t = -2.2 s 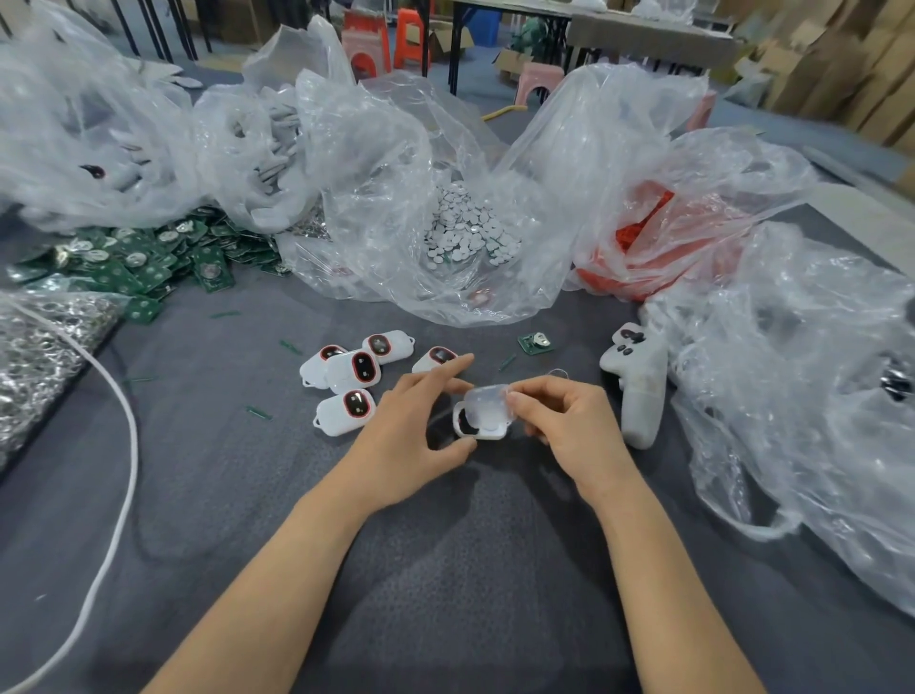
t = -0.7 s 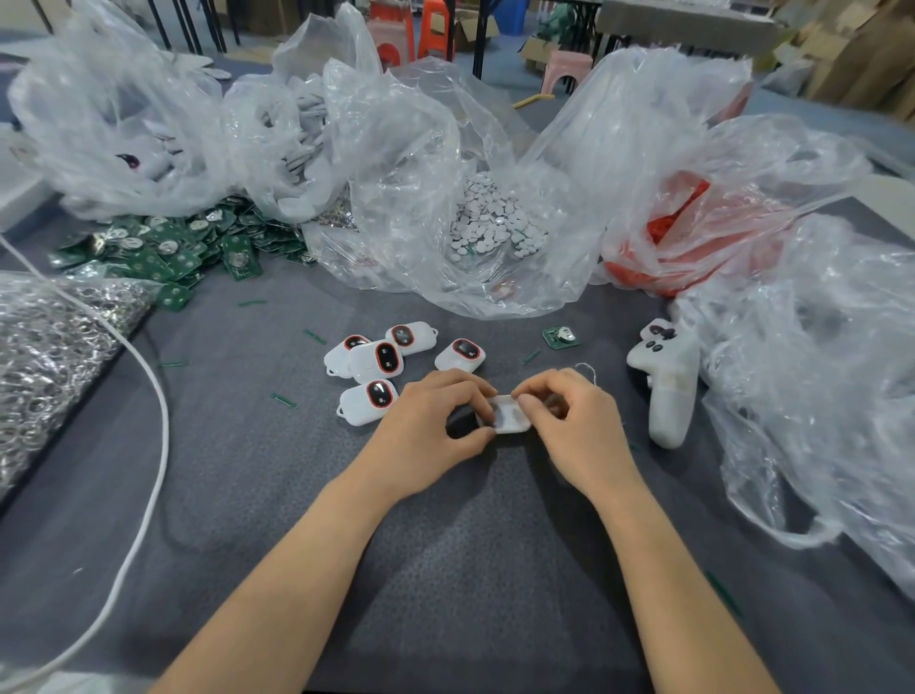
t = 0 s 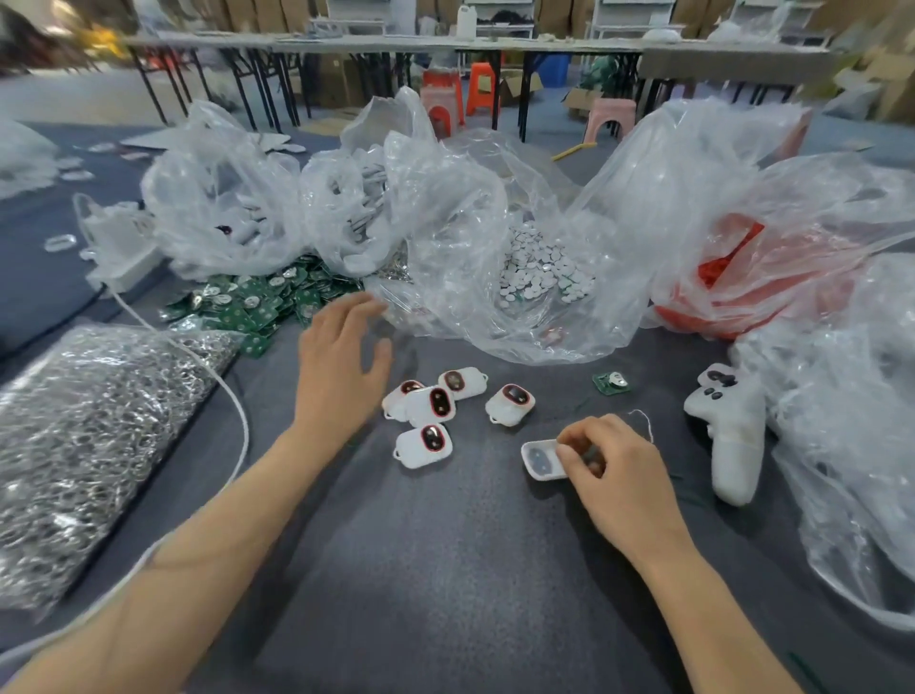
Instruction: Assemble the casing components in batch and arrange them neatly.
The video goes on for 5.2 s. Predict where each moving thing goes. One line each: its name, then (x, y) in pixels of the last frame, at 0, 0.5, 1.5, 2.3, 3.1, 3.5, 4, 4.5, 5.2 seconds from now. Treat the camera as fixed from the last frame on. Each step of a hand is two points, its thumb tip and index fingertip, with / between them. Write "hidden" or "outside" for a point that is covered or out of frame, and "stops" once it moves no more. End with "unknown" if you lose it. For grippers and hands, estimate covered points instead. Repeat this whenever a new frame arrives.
white casing with red-rimmed black button: (548, 459) (533, 466) (534, 468) (533, 466) (531, 465) (527, 463) (539, 469) stops
green circuit board with coin cell: hidden hidden (552, 417) (597, 410) (594, 421) (567, 440) (549, 457) (545, 466) (542, 467)
left hand: (386, 341)/(383, 304) (278, 338)/(296, 324) (529, 425)/(539, 403) (556, 493)/(554, 416) (534, 496)/(555, 399) (553, 487)/(533, 386) (555, 497)/(550, 402) (554, 498)/(554, 409) (555, 497)/(555, 413)
right hand: (558, 447)/(559, 449) (549, 454)/(545, 452) (569, 423)/(564, 418) (582, 420)/(604, 402) (600, 407)/(613, 423) (579, 427)/(582, 423) (559, 445)/(558, 438) (550, 448)/(551, 444) (551, 447)/(552, 442)

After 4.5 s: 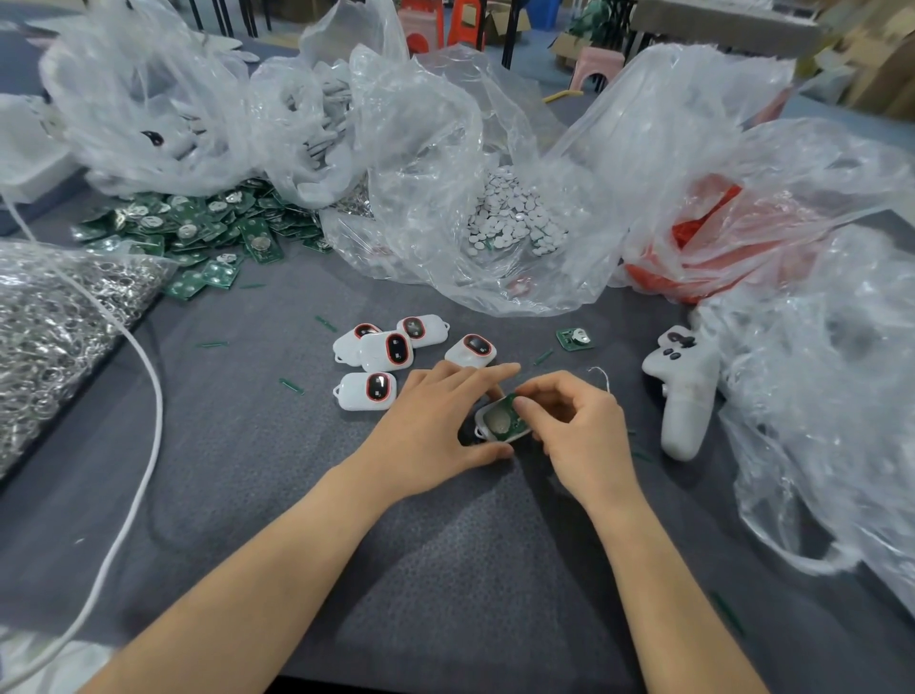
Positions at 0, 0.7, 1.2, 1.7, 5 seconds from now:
left hand: (512, 449)/(519, 361) (513, 448)/(519, 366) (513, 448)/(500, 404) (513, 445)/(493, 417) (342, 137)/(340, 141)
right hand: (512, 400)/(513, 395) (513, 399)/(514, 394) (514, 403)/(516, 402) (507, 403)/(518, 382) (523, 370)/(514, 387)

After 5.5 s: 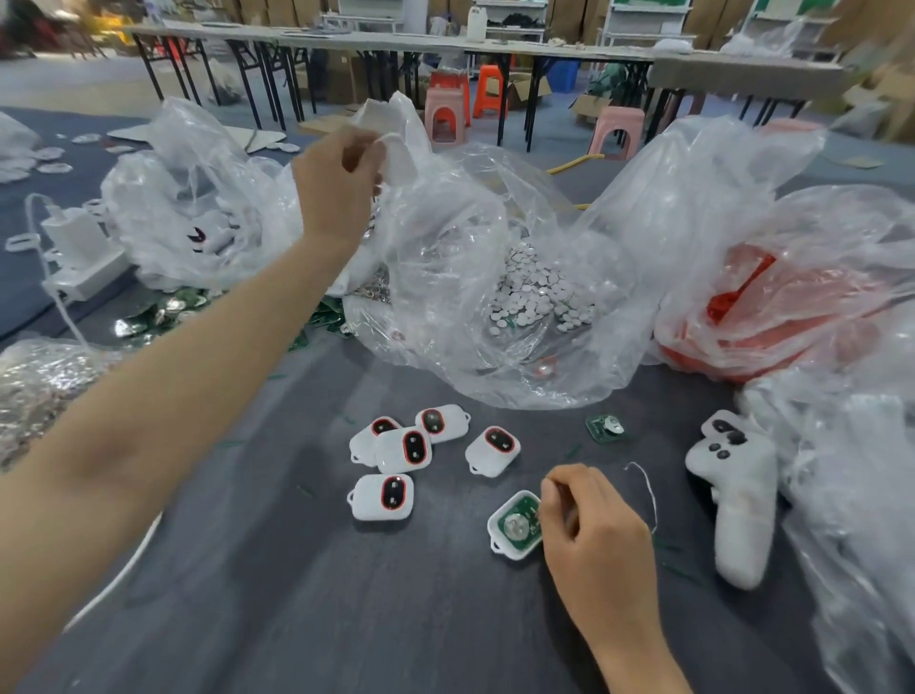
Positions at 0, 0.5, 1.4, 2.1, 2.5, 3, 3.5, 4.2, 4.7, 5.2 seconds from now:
white casing with red-rimmed black button: (518, 525) (517, 548) (517, 548) (516, 537) (522, 542) (526, 543) (528, 546) (527, 539) (531, 521) (525, 502)
green circuit board with coin cell: (520, 524) (519, 555) (519, 555) (517, 534) hidden hidden hidden hidden hidden hidden
plain white back cover: hidden (538, 500) (541, 493) (558, 505) (533, 531) (533, 533) (532, 535) (530, 516) (532, 501) (526, 489)
left hand: (379, 146)/(382, 143) (504, 472)/(524, 486) (513, 485)/(519, 482) (539, 569)/(522, 453) (520, 552)/(522, 444) (513, 541)/(529, 499) (514, 538)/(531, 497) (518, 509)/(531, 509) (520, 503)/(533, 489) (520, 484)/(518, 482)
right hand: (549, 487)/(551, 495) (583, 499)/(558, 496) (531, 516)/(550, 461) (545, 529)/(541, 473) (516, 558)/(516, 502) (510, 563)/(520, 512) (528, 530)/(523, 506) (528, 523)/(535, 518) (544, 501)/(533, 479) (540, 497)/(543, 469)

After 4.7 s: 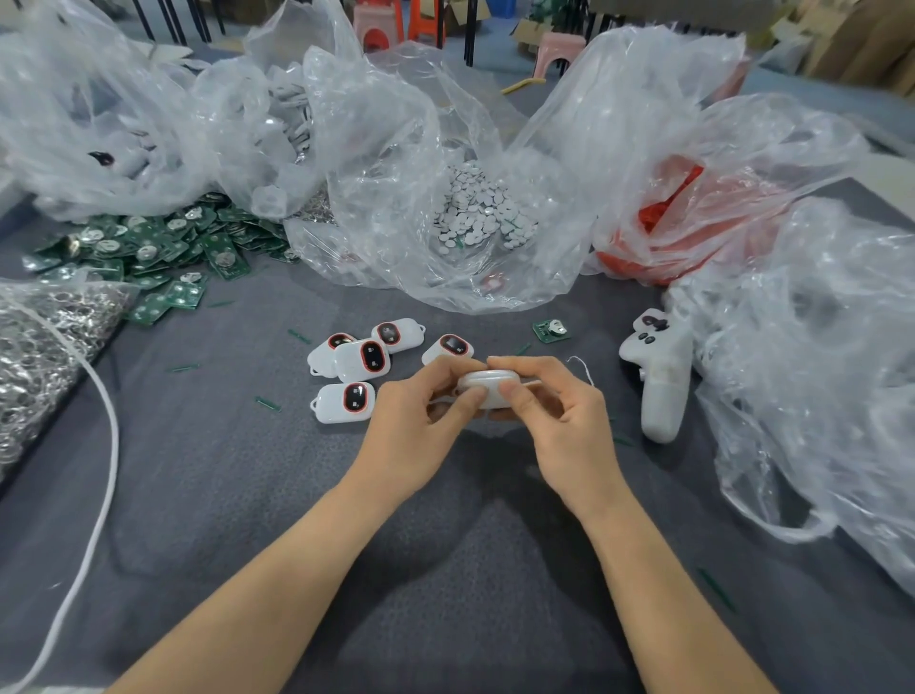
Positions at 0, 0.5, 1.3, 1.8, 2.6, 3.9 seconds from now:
white casing with red-rimmed black button: (489, 393) (483, 376) (487, 384) (487, 393) (490, 374) (495, 384)
left hand: (478, 387)/(489, 372) (478, 367)/(476, 366) (479, 370)/(494, 350) (478, 379)/(485, 374) (464, 362)/(470, 331) (483, 387)/(492, 399)
right hand: (500, 380)/(488, 362) (496, 378)/(497, 354) (496, 379)/(504, 368) (497, 384)/(498, 375) (507, 374)/(500, 353) (511, 362)/(500, 381)

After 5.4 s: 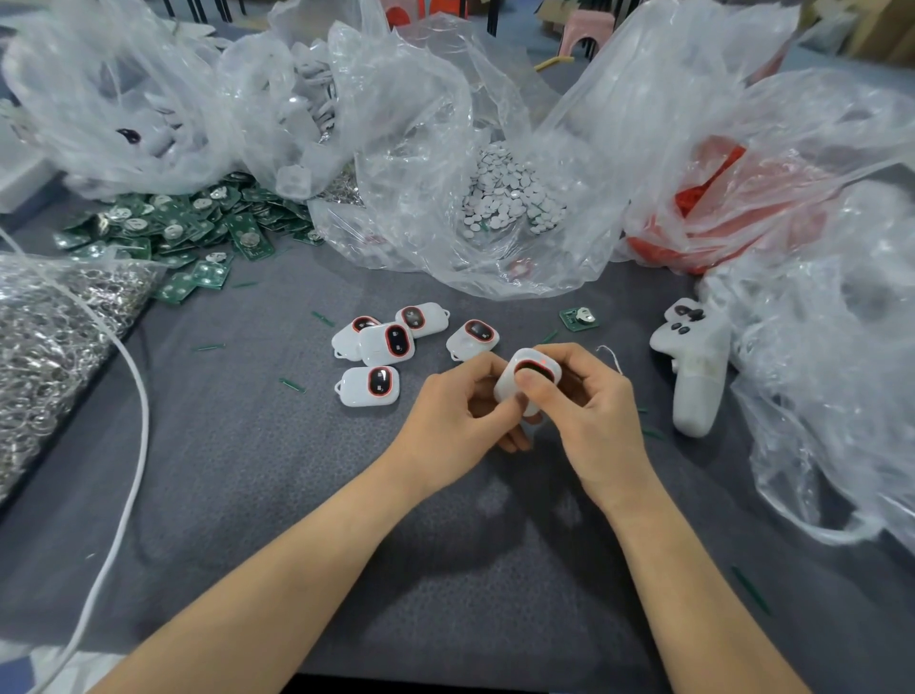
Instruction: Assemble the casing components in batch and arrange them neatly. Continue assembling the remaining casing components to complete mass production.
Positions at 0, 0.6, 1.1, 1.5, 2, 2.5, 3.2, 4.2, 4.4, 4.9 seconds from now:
white casing with red-rimmed black button: (526, 381) (520, 371) (487, 396) (489, 348) (462, 327) (463, 322) (474, 331) (482, 339) (481, 349) (462, 378)
left hand: (520, 395)/(526, 395) (512, 384)/(524, 383) (477, 339)/(474, 396) (498, 303)/(493, 334) (469, 285)/(471, 327) (466, 281)/(476, 323) (475, 280)/(476, 346) (483, 289)/(480, 346) (489, 296)/(478, 353) (481, 329)/(459, 377)
right hand: (513, 374)/(517, 365) (524, 369)/(517, 350) (479, 404)/(488, 391) (588, 263)/(595, 283) (674, 211)/(678, 201) (686, 206)/(675, 197) (688, 166)/(716, 186) (896, 174)/(890, 204) (901, 299)/(900, 299) (841, 304)/(829, 295)

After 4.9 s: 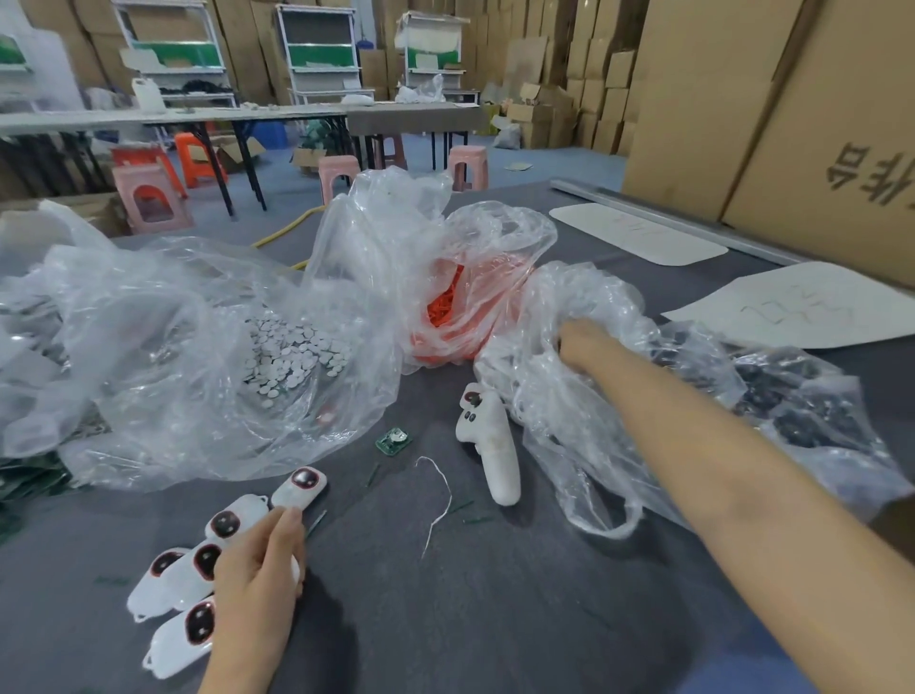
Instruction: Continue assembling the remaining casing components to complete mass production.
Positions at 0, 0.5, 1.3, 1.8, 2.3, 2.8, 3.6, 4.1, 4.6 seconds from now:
white casing with red-rimmed black button: (293, 569) (294, 566) (277, 547) (274, 562) (272, 577) stops
white front shell with open holes: hidden hidden hidden (639, 275) (387, 536) (376, 563) (371, 579) stops
left hand: (294, 511)/(293, 567) (291, 510)/(293, 563) (291, 509)/(288, 547) (294, 535)/(285, 514) (404, 570)/(398, 520) (375, 542)/(377, 522) (376, 580)/(356, 528) (365, 602)/(374, 527) (381, 599)/(380, 529)
right hand: (567, 346)/(561, 339) (581, 351)/(570, 327) (581, 355)/(577, 340) (649, 286)/(660, 301) (390, 516)/(401, 531) (412, 521)/(419, 520) (421, 519)/(410, 513) (421, 535)/(415, 511) (414, 549)/(428, 544)

